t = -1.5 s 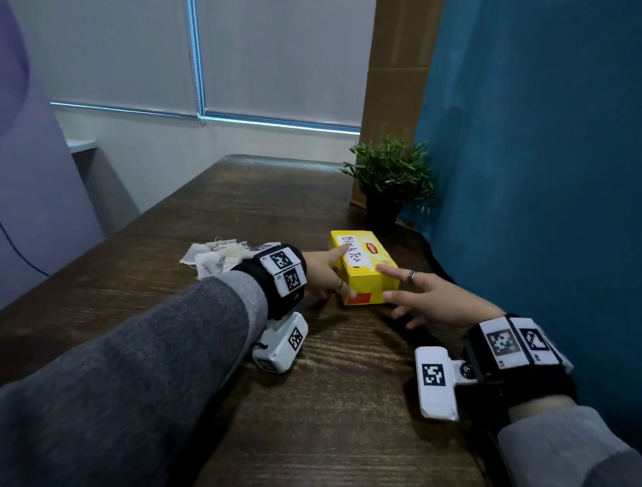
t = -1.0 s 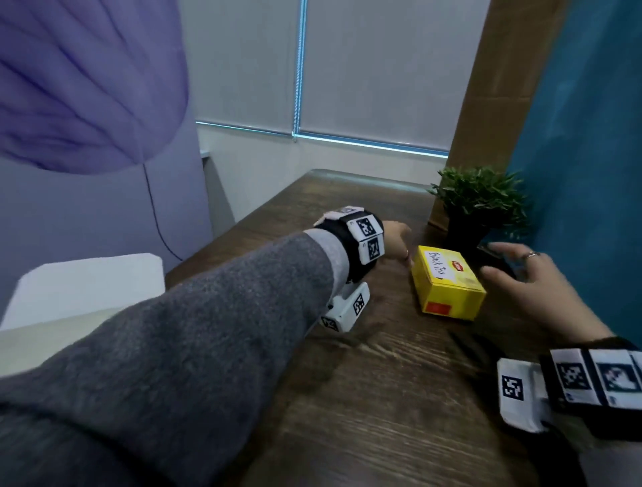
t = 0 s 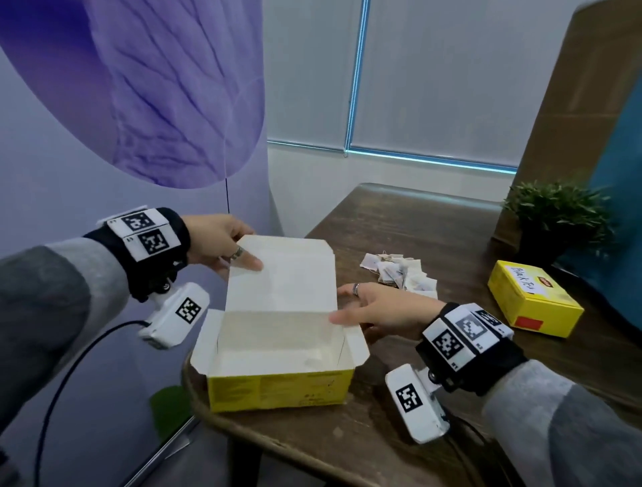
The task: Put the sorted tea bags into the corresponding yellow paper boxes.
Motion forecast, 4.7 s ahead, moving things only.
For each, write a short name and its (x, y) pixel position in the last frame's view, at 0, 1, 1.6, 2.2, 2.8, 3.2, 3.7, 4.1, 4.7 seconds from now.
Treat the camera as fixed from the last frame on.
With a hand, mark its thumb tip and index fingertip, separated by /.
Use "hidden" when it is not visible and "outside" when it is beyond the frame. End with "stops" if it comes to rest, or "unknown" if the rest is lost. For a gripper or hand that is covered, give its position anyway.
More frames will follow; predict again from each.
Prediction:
yellow Green Tea box: (280, 351) (398, 230) (380, 214) (387, 217) (388, 220) (402, 227) (412, 230) (416, 226) (414, 247)
bunch of white tea bags: hidden (422, 296) (418, 287) (454, 265) (431, 301) (491, 229) (478, 212) (484, 266) (446, 219)
left hand: (260, 273)/(259, 266) (372, 250)/(358, 202) (360, 248)/(340, 195) (362, 253)/(345, 196) (358, 254)/(344, 195) (371, 261)/(362, 198) (378, 267)/(367, 196) (384, 274)/(370, 190) (384, 283)/(381, 207)
right hand: (327, 314)/(323, 305) (437, 228)/(431, 238) (422, 299)/(430, 282) (462, 274)/(458, 269) (429, 316)/(438, 293) (483, 242)/(470, 246) (465, 237)/(464, 227) (479, 296)/(480, 287) (446, 228)/(434, 239)

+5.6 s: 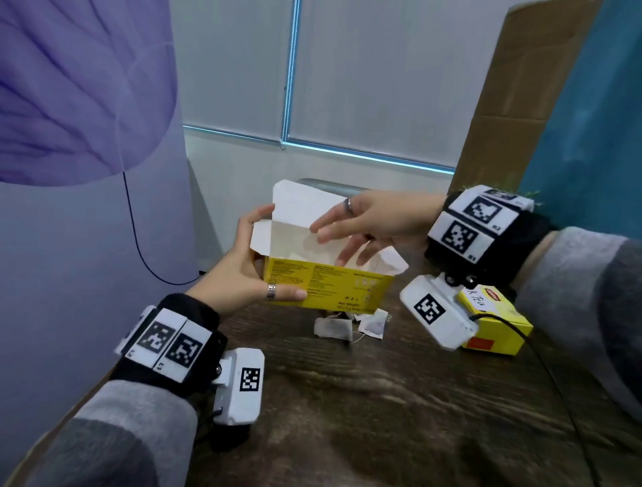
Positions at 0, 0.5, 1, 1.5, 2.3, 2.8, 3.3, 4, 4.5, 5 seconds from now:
yellow Green Tea box: (326, 269) (277, 239) (284, 240) (295, 244) (288, 241) (268, 235) (270, 239) (275, 240) (276, 242) (283, 244)
pair of white tea bags: hidden (360, 299) (373, 286) (390, 325) hidden hidden hidden hidden hidden hidden
bunch of tea bags with yellow tag: (333, 327) (333, 327) (333, 327) (333, 327) (333, 327) (335, 341) (349, 286) (359, 294) (352, 314) (370, 319)
left hand: (302, 295)/(279, 207) (266, 262)/(223, 190) (271, 263)/(229, 189) (275, 267)/(236, 187) (278, 266)/(235, 190) (264, 258)/(212, 184) (266, 261)/(214, 186) (270, 263)/(220, 186) (270, 263)/(222, 187) (272, 265)/(228, 188)
right hand: (319, 235)/(312, 232) (361, 296)/(365, 284) (358, 291)/(381, 279) (380, 324)/(390, 310) (360, 172)/(367, 175) (333, 344)/(331, 333) (347, 290)/(361, 284) (359, 292)/(361, 290) (351, 315)/(361, 302) (366, 323)/(368, 320)

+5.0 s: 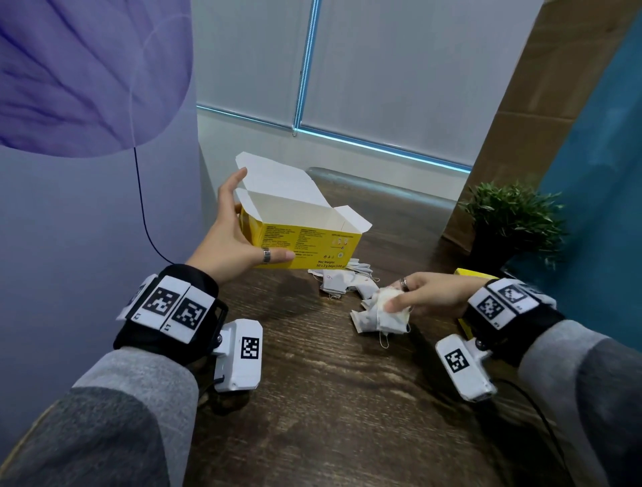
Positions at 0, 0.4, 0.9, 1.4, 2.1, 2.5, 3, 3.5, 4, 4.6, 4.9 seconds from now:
yellow Green Tea box: (299, 230) (323, 240) (324, 242) (330, 252) (313, 233) (300, 227) (296, 226) (296, 227) (345, 262) (286, 224) (287, 226)
bunch of tea bags with yellow tag: (383, 312) (370, 326) (389, 303) (375, 212) (342, 225) (326, 218) (321, 217) (321, 217) hidden hidden hidden
small bunch of white tea bags: hidden hidden hidden (379, 313) (379, 313) (378, 314) (340, 270) (367, 251) (322, 230) hidden hidden
left hand: (287, 250)/(246, 168) (307, 268)/(272, 165) (305, 270)/(268, 169) (308, 276)/(280, 176) (298, 256)/(258, 171) (288, 250)/(245, 168) (283, 248)/(240, 166) (283, 248)/(241, 166) (327, 291)/(308, 192) (275, 244)/(232, 170) (278, 246)/(238, 171)
right hand: (379, 316)/(379, 313) (364, 329)/(371, 318) (389, 301)/(394, 292) (377, 213)/(378, 202) (378, 276)/(385, 280) (372, 332)/(376, 317) (330, 270)/(334, 265) (358, 257)/(364, 246) (315, 233)/(322, 220) (357, 264)/(371, 266) (359, 297)/(368, 274)

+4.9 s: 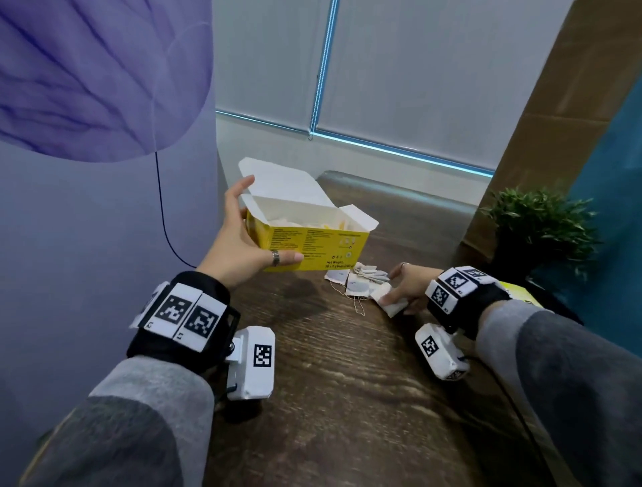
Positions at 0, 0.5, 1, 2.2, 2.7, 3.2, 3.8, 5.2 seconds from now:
yellow Green Tea box: (306, 233) (307, 234) (310, 238) (353, 265) (354, 269) (322, 241) (300, 232) (343, 255)
bunch of white tea bags: (388, 298) (376, 266) (389, 266) (332, 234) (328, 216) (291, 216) (266, 209) (308, 222)
bunch of white tea bags: (358, 285) (358, 285) (358, 285) (358, 285) (358, 285) (358, 285) (360, 303) (392, 187)
left hand: (296, 254)/(257, 177) (296, 257)/(256, 179) (299, 258)/(260, 178) (333, 291)/(309, 191) (339, 294)/(312, 192) (307, 264)/(271, 182) (292, 253)/(247, 176) (322, 275)/(293, 187)
right hand: (376, 305)/(386, 282) (363, 261)/(377, 262) (381, 270)/(395, 262) (340, 244)/(337, 234) (328, 214)/(339, 212) (389, 175)/(395, 182) (349, 305)/(366, 302) (385, 190)/(386, 187)

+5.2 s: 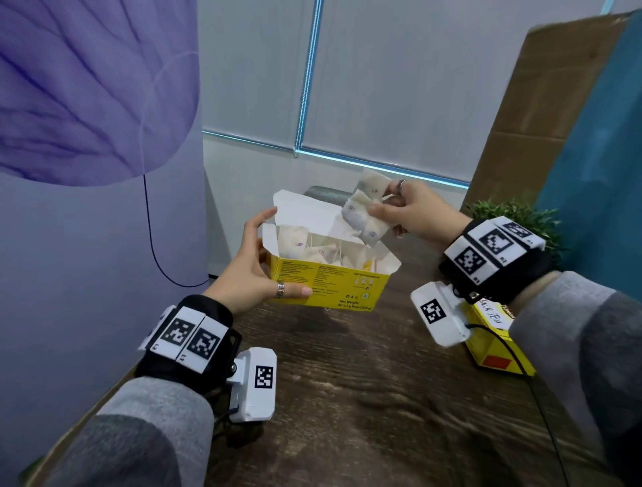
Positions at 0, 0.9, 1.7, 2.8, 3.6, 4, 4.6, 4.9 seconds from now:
yellow Green Tea box: (327, 269) (334, 275) (334, 278) (268, 237) (307, 255) (325, 267) (328, 267) (331, 268)
bunch of white tea bags: (366, 208) (340, 211) (319, 254) hidden hidden hidden hidden hidden
single white tea bag: hidden hidden hidden (323, 286) (355, 192) (350, 251) (368, 226) (364, 255)
left hand: (308, 290)/(279, 208) (315, 300)/(288, 211) (311, 299)/(290, 212) (264, 257)/(208, 189) (295, 278)/(257, 201) (309, 288)/(274, 204) (312, 289)/(278, 204) (311, 291)/(281, 205)
right hand: (365, 207)/(366, 205) (346, 204)/(352, 209) (324, 241)/(332, 244) (325, 284)/(329, 281) (353, 190)/(363, 188) (353, 258)/(352, 241) (367, 212)/(373, 218) (357, 248)/(352, 250)

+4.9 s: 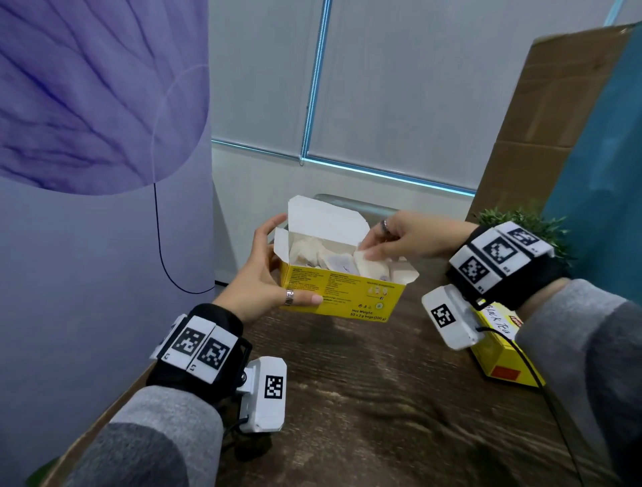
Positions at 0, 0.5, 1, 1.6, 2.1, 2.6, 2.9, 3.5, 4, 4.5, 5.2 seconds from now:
yellow Green Tea box: (339, 277) (339, 278) (339, 275) (375, 292) (371, 343) (379, 349) (381, 355) (380, 353) (377, 352) (379, 348) (454, 328)
single white tea bag: (371, 264) (369, 263) (368, 263) (403, 281) (398, 327) (405, 340) hidden hidden hidden hidden hidden
left hand: (319, 299)/(290, 214) (321, 300)/(290, 214) (321, 301)/(289, 214) (360, 317)/(333, 236) (356, 303)/(342, 304) (348, 340)/(338, 274) (339, 325)/(373, 311) (366, 348)/(366, 311) (357, 340)/(368, 313) (355, 350)/(369, 311) (444, 354)/(430, 295)
right hand: (364, 257)/(359, 259) (361, 250)/(362, 253) (376, 230)/(367, 232) (431, 286)/(416, 280) (418, 305)/(422, 337) (418, 346)/(413, 311) (424, 356)/(404, 321) (415, 358)/(401, 311) (411, 354)/(400, 312) (419, 374)/(404, 323) (478, 337)/(471, 315)

